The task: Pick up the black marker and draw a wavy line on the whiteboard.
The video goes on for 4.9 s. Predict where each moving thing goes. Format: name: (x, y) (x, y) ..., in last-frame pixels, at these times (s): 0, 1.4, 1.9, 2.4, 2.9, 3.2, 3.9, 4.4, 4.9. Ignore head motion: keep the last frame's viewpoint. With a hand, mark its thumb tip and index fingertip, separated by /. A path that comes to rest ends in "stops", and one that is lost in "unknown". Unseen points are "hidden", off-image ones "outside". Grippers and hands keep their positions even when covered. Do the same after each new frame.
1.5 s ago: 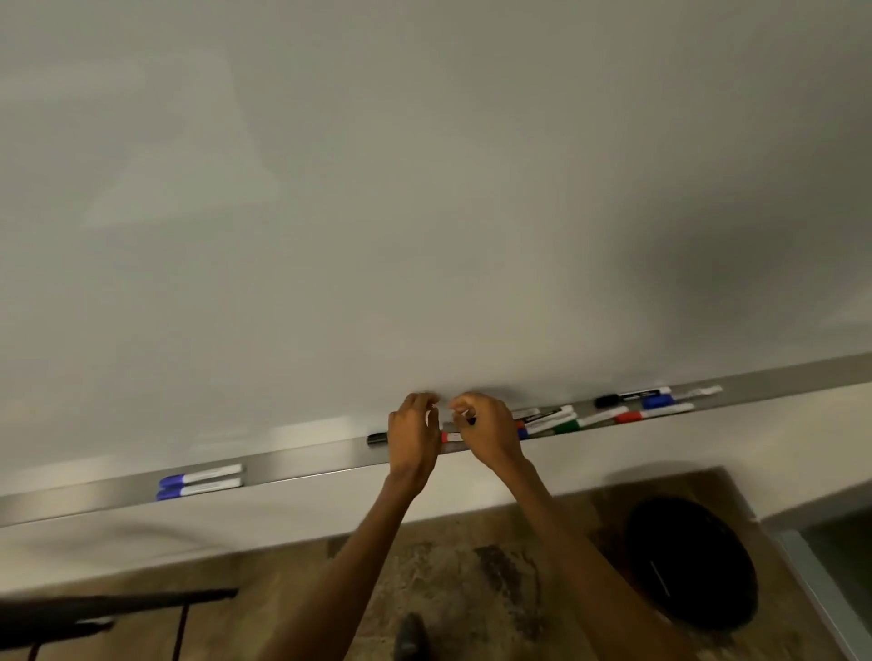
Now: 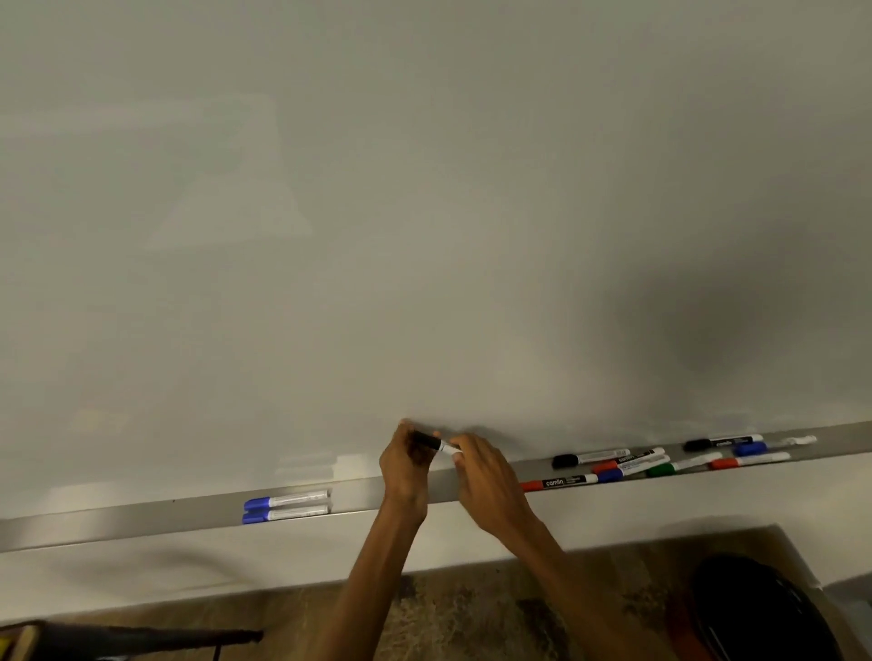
black marker with white barrel: (444, 447) outside outside (500, 123) (594, 53) outside (590, 187) (446, 365) (503, 366)
left hand: (413, 427)/(426, 432) outside outside outside outside (243, 4)/outside (225, 37)/outside (282, 268)/(344, 255) (423, 289)/(456, 269)
right hand: (452, 459)/(450, 448) (432, 4)/outside (460, 2)/outside (483, 141)/(489, 90) (575, 76)/(583, 18) (603, 5)/outside (574, 186)/(559, 165) (431, 355)/(434, 335) (487, 357)/(492, 342)

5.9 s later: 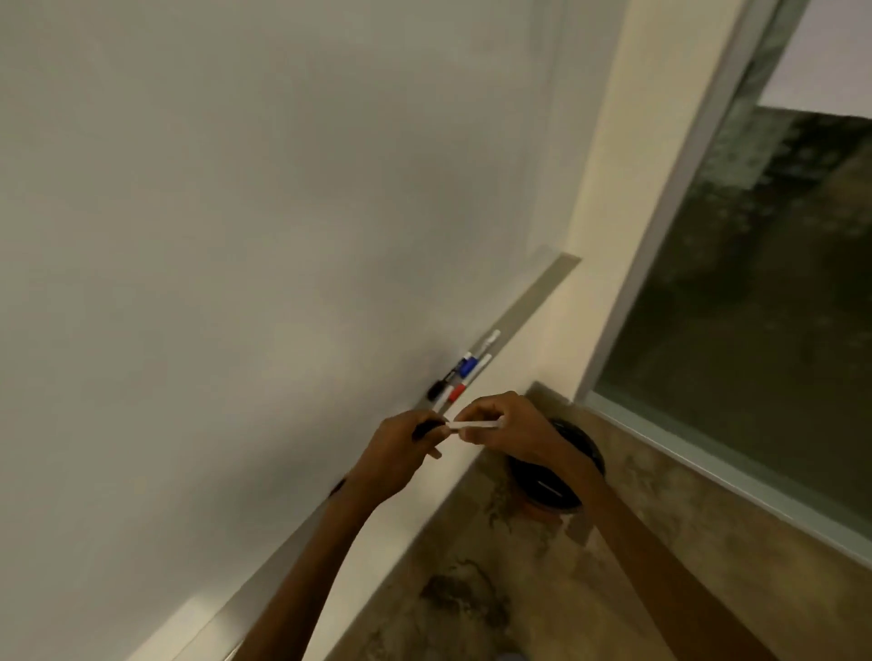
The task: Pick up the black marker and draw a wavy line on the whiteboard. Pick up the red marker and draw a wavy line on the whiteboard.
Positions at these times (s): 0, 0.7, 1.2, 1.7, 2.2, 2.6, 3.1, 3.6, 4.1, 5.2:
black marker with white barrel: (461, 425) (584, 414) hidden hidden hidden hidden hidden hidden hidden hidden
red marker: (343, 519) (343, 519) (343, 519) (343, 519) (343, 519) (333, 532) (283, 529) (246, 511) (243, 455) outside
left hand: (448, 429)/(452, 432) (565, 411)/(570, 407) (560, 397)/(562, 396) (476, 387)/(481, 382) (339, 496)/(344, 478) (314, 554)/(314, 548) (258, 541)/(271, 549) (206, 523)/(224, 545) (58, 587)/(84, 567) unknown
right hand: (457, 432)/(456, 427) (591, 416)/(584, 412) (585, 408)/(577, 403) (487, 382)/(479, 378) (364, 475)/(354, 467) (335, 542)/(321, 523) (274, 537)/(274, 525) (223, 533)/(259, 507) (191, 480)/(270, 467) outside

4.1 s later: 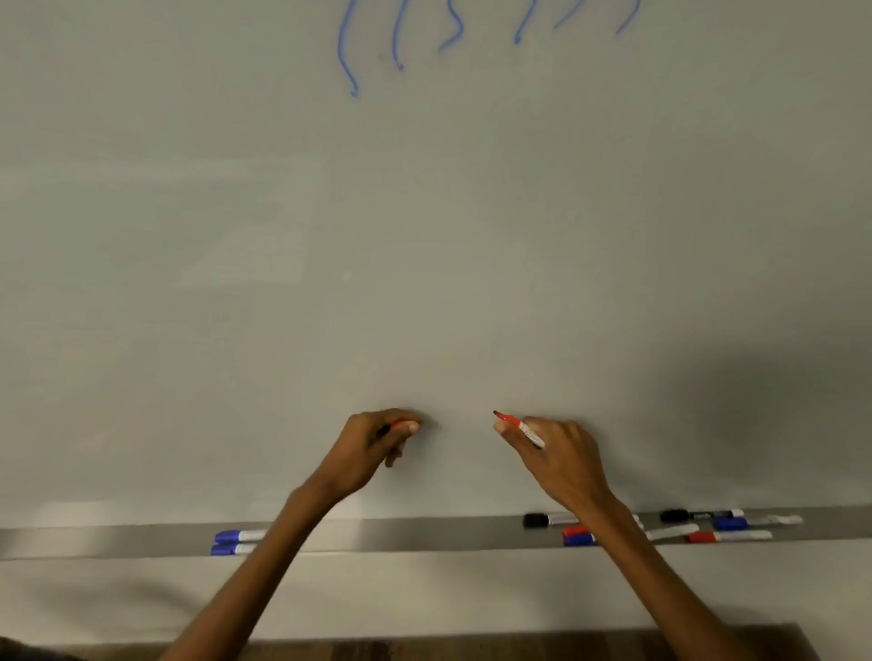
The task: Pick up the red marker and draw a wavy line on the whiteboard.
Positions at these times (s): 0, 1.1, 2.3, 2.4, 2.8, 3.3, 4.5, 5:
red marker: (527, 432) (518, 245) (585, 213) (588, 240) (508, 274) (500, 341) outside outside
left hand: (413, 423)/(423, 423) (301, 122)/(267, 88) (310, 126)/(275, 82) (310, 125)/(259, 88) (375, 205)/(379, 200) (436, 294)/(466, 303) (825, 627)/(834, 626) outside
right hand: (505, 422)/(541, 454) (499, 250)/(504, 253) (582, 205)/(584, 212) (575, 233)/(575, 239) (510, 266)/(507, 258) (493, 341)/(489, 328) (863, 650)/(855, 644) outside

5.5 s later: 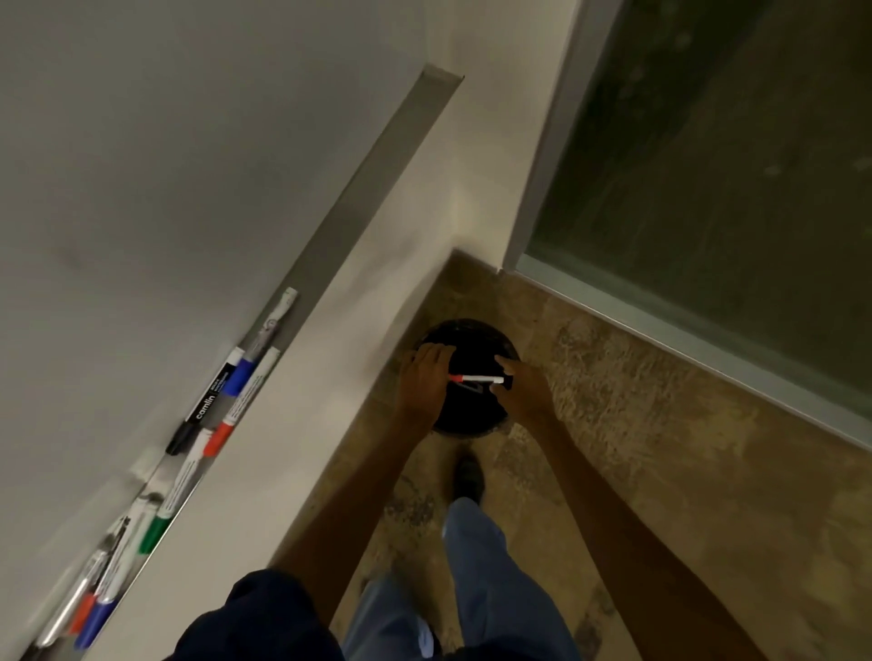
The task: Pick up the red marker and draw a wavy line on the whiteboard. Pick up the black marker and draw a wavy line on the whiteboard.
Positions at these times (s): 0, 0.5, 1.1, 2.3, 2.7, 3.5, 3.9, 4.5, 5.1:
black marker with blue-printed label: (69, 602) (69, 602) (69, 602) outside outside outside outside hidden hidden
left hand: (444, 388)/(447, 358) (380, 359)/(386, 350) (79, 534)/(72, 513) outside outside outside outside unknown
right hand: (491, 386)/(497, 358) (392, 346)/(382, 343) (91, 513)/(87, 492) outside outside outside outside unknown

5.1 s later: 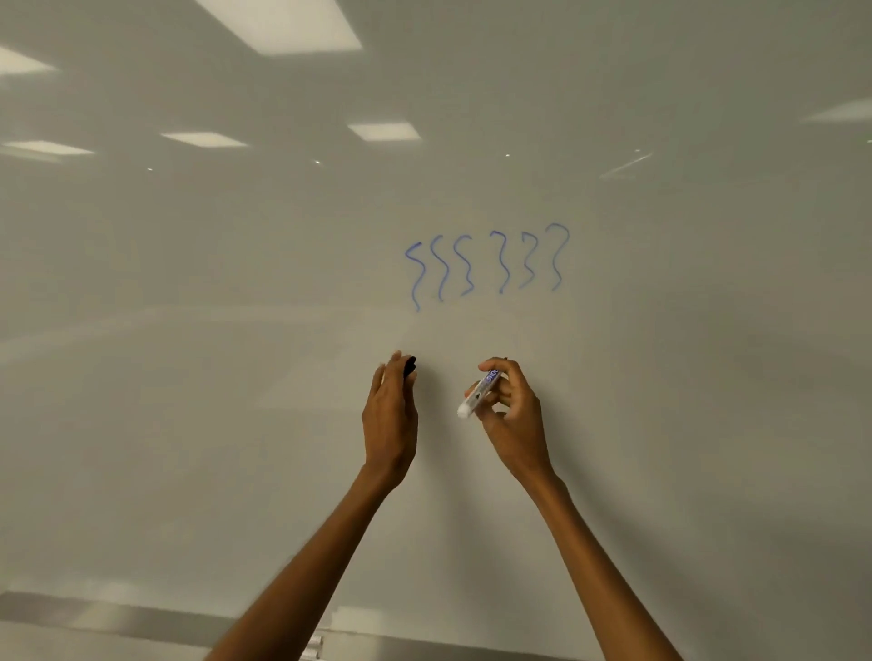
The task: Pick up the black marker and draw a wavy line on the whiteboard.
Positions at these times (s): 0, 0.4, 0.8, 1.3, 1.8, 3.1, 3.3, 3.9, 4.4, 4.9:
black marker with blue-printed label: (478, 393) (479, 373) (470, 385) (496, 368) (506, 419) (489, 449) (482, 465) (488, 492) (501, 526) (409, 574)
left hand: (409, 377)/(408, 358) (396, 357)/(394, 327) (400, 350)/(396, 327) (399, 349)/(394, 328) (400, 348)/(394, 327) (425, 472)/(423, 452) (427, 485)/(425, 464) (445, 500)/(451, 483) (456, 536)/(467, 518) (379, 586)/(382, 576)
right hand: (475, 400)/(476, 375) (468, 347)/(455, 339) (461, 364)/(467, 367) (484, 352)/(489, 351) (495, 402)/(498, 403) (473, 435)/(462, 447) (465, 451)/(454, 467) (474, 478)/(465, 490) (489, 510)/(477, 523) (442, 572)/(442, 569)

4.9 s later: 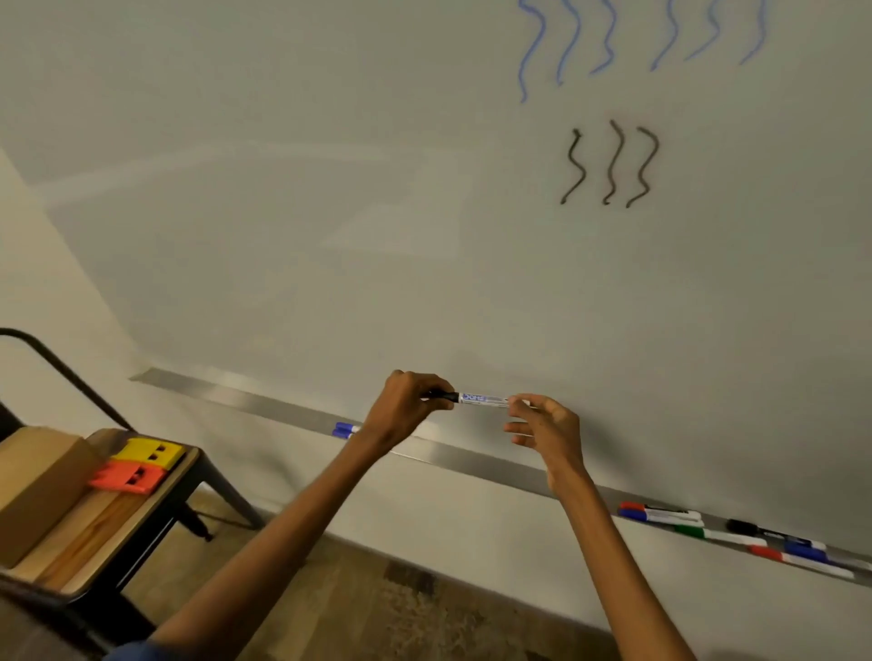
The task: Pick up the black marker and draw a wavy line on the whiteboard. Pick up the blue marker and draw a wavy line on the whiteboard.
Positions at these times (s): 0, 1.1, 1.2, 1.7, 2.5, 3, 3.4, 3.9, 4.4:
black marker with blue-printed label: (480, 399) (371, 421) stops
left hand: (450, 405)/(453, 398) (346, 421)/(352, 416) (345, 423)/(352, 418) (346, 434)/(354, 423) (351, 439)/(356, 426) (361, 433)/(365, 426) (414, 431)/(416, 429) (560, 463)/(551, 468) (634, 508)/(643, 505)
right hand: (513, 403)/(512, 401) (383, 424)/(394, 424) (384, 425)/(396, 425) (386, 425)/(396, 427) (367, 432)/(379, 428) (381, 430)/(392, 429) (436, 428)/(446, 430) (594, 475)/(599, 470) (660, 522)/(658, 511)

